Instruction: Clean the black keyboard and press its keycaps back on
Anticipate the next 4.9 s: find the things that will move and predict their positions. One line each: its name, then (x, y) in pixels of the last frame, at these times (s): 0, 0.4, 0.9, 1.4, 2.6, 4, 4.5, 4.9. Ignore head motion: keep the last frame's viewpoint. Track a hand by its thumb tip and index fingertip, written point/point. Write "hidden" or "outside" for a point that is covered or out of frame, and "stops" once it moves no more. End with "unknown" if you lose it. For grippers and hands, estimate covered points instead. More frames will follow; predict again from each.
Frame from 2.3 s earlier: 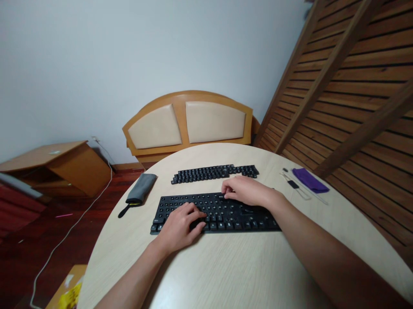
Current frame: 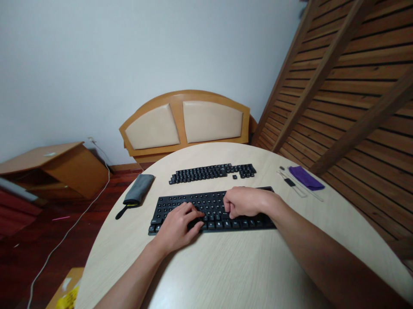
black keyboard: (216, 211) (216, 211) (216, 211) (216, 211) (204, 213) (199, 212) stops
long black keycap: (226, 214) (226, 215) (226, 216) (226, 216) (213, 217) hidden hidden hidden
small black keycap: (234, 177) (234, 177) (234, 177) (234, 177) (234, 176) (236, 211) (234, 213) (232, 214)
left hand: (200, 222)/(204, 218) (201, 222)/(204, 218) (201, 222)/(204, 218) (201, 222)/(204, 218) (205, 229)/(209, 214) (224, 227)/(224, 212) (227, 227)/(227, 211) (227, 228)/(229, 213)
right hand: (234, 219)/(229, 215) (235, 220)/(229, 217) (234, 221)/(230, 218) (234, 221)/(229, 217) (236, 177)/(232, 177) (236, 213)/(233, 211) (235, 215)/(229, 214) (235, 217)/(230, 216)

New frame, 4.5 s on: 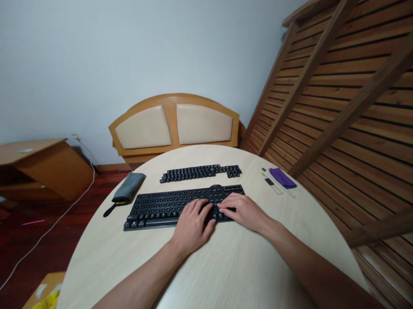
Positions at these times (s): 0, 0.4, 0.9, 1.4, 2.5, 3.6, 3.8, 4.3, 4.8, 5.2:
small black keycap: (229, 176) (229, 176) (229, 176) (229, 176) (229, 176) (229, 176) (230, 177) (232, 181) (233, 186) (226, 201)
left hand: (213, 220)/(214, 206) (213, 221)/(215, 208) (213, 221)/(215, 207) (213, 221)/(218, 208) (212, 220)/(218, 209) (213, 218)/(210, 208) (212, 218)/(209, 207) (213, 218)/(209, 207) (221, 211)/(214, 205) (221, 215)/(218, 206)
right hand: (220, 209)/(215, 209) (220, 211)/(216, 210) (221, 211)/(216, 212) (221, 210)/(218, 214) (224, 203)/(222, 205) (239, 182)/(227, 174) (238, 182)/(227, 175) (235, 184)/(229, 181) (235, 188)/(230, 183) (229, 206)/(224, 206)

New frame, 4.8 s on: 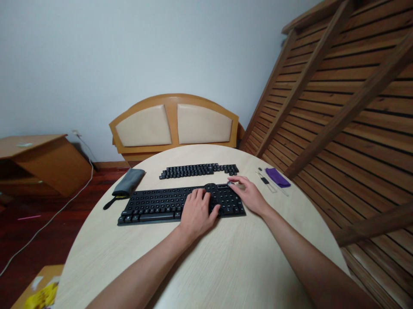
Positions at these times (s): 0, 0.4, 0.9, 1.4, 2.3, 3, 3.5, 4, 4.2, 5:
small black keycap: (230, 183) (223, 196) (222, 197) (223, 202) (224, 204) (225, 205) (225, 205) (225, 205) (225, 206) hidden
left hand: (218, 206)/(211, 200) (218, 210)/(215, 202) (218, 209)/(215, 201) (218, 210)/(216, 202) (218, 210)/(216, 202) (221, 214)/(226, 208) stops
right hand: (231, 185)/(227, 180) (225, 202)/(221, 202) (227, 196)/(221, 194) (226, 205)/(221, 201) (226, 207)/(222, 206) (226, 206)/(226, 207) (227, 207)/(225, 207) (227, 207)/(225, 207) (227, 206)/(225, 207) (240, 183)/(236, 179)

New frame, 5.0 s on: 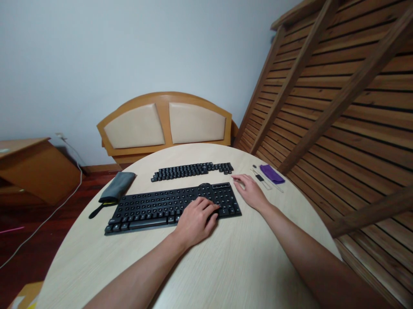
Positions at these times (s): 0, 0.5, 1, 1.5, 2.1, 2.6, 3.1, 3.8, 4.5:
small black keycap: (226, 173) (226, 173) (227, 174) (228, 177) (229, 185) (225, 202) stops
right hand: (235, 182)/(231, 178) (232, 182)/(228, 172) (231, 179)/(226, 173) (229, 179)/(226, 176) (231, 187)/(229, 190) (227, 204)/(225, 207) stops

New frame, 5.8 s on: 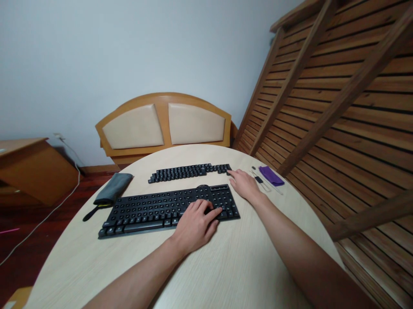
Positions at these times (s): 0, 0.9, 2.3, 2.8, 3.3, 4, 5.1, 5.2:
small black keycap: (228, 173) (229, 190) (227, 206) stops
right hand: (232, 178)/(229, 171) (231, 192)/(228, 196) (232, 209)/(229, 207) stops

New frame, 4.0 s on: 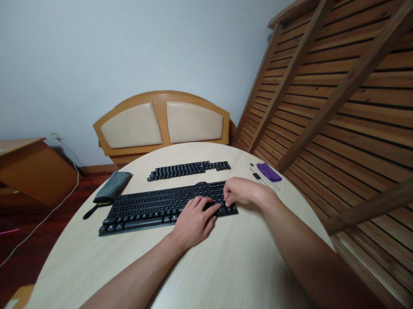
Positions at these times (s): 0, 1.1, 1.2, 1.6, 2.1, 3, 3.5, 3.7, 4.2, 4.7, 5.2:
black keyboard: (172, 207) (172, 207) (172, 207) (172, 207) (172, 207) (191, 203) stops
wide black keycap: (202, 171) (202, 171) (202, 171) (202, 171) (202, 171) (202, 171) (202, 171) (200, 171) (202, 173) (202, 190) (203, 195)
left hand: (215, 217)/(221, 205) (215, 217)/(221, 205) (215, 217)/(221, 206) (215, 217)/(221, 206) (215, 217)/(220, 206) (209, 210)/(208, 199) (207, 211)/(204, 204) (203, 208)/(203, 204) (196, 202)/(198, 197) (200, 194)/(203, 188) (199, 198)/(204, 194)
right hand: (230, 205)/(229, 204) (229, 205)/(228, 204) (229, 205)/(228, 204) (230, 205)/(229, 203) (228, 201)/(226, 201) (225, 182)/(223, 180) (205, 172)/(202, 169) (203, 172)/(201, 170) (204, 173)/(203, 172) (207, 193)/(203, 192) (206, 194)/(204, 197)

